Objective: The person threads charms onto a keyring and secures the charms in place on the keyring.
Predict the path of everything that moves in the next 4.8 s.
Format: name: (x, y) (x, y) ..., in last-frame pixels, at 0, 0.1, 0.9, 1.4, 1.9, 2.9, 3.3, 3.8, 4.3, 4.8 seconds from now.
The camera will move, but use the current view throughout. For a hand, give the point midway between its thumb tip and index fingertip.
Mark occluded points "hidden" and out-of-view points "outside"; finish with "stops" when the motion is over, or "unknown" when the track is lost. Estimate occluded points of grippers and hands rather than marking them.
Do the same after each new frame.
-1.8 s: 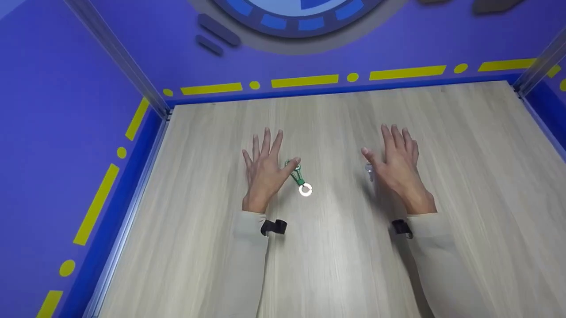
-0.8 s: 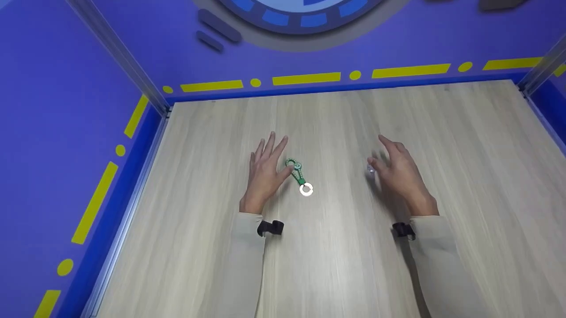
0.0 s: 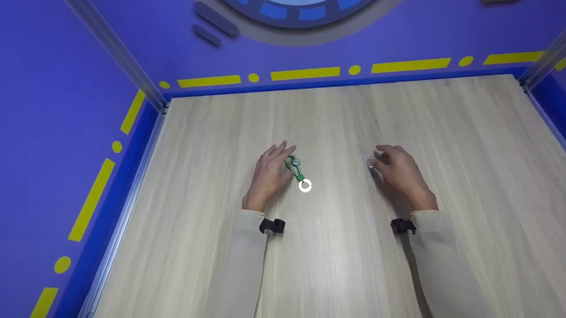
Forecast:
green clip keyring: (298, 173) (298, 173) (299, 175) (299, 177) (300, 177) (301, 177) (300, 176) (300, 173) (308, 173) (311, 169)
small silver key with ring: (371, 166) (371, 166) (371, 166) (369, 167) (367, 166) (366, 163) (363, 162) (361, 162) (359, 161) (356, 160)
left hand: (295, 162) (295, 164) (300, 173) (299, 178) (304, 180) (308, 181) (306, 179) (308, 175) (309, 175) (312, 173)
right hand: (376, 158) (376, 159) (373, 164) (375, 167) (372, 167) (374, 166) (370, 162) (368, 163) (365, 162) (363, 159)

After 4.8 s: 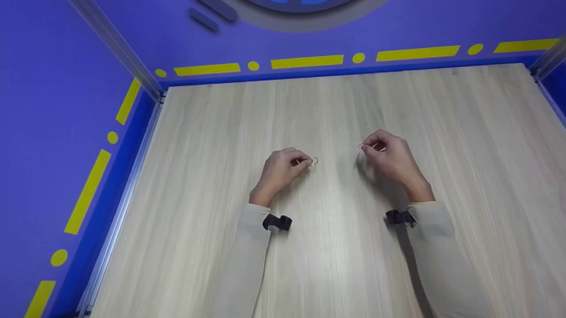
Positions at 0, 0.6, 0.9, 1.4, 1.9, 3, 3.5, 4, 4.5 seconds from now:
green clip keyring: (312, 162) (312, 156) (298, 172) (308, 169) (314, 165) (325, 165) (327, 168) stops
small silver key with ring: (359, 153) (357, 152) (357, 149) (350, 152) (345, 152) (336, 161) (335, 161) (334, 165) (332, 166)
left hand: (313, 165) (315, 163) (315, 159) (319, 157) (320, 155) (330, 162) (333, 165) stops
right hand: (366, 151) (366, 147) (364, 145) (358, 146) (350, 149) (340, 157) (337, 157) stops

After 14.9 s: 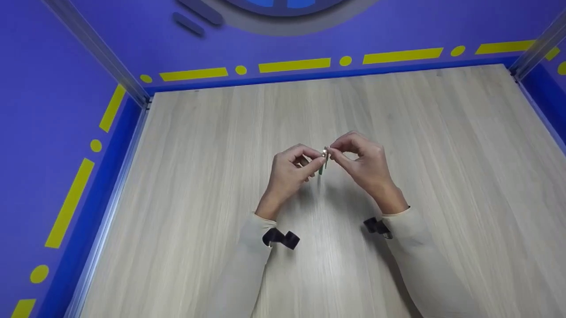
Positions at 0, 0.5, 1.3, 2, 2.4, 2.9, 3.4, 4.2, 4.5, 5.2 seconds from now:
green clip keyring: (322, 164) (323, 165) (321, 164) (324, 165) (323, 164) (321, 165) (323, 164) (324, 160) (325, 161) (322, 140)

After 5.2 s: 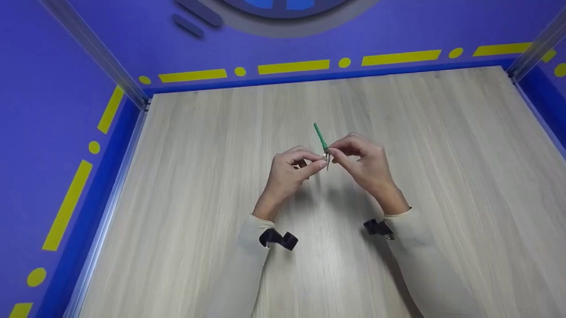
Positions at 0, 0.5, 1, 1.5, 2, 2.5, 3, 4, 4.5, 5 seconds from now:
green clip keyring: (322, 141) (322, 141) (320, 140) (318, 139) (318, 139) (321, 142) (334, 174) (317, 164) (314, 161) (314, 160)
small silver key with ring: (328, 162) (328, 162) (329, 162) (329, 162) (329, 162) (330, 161) (331, 160) (334, 161) (341, 174) (336, 174)

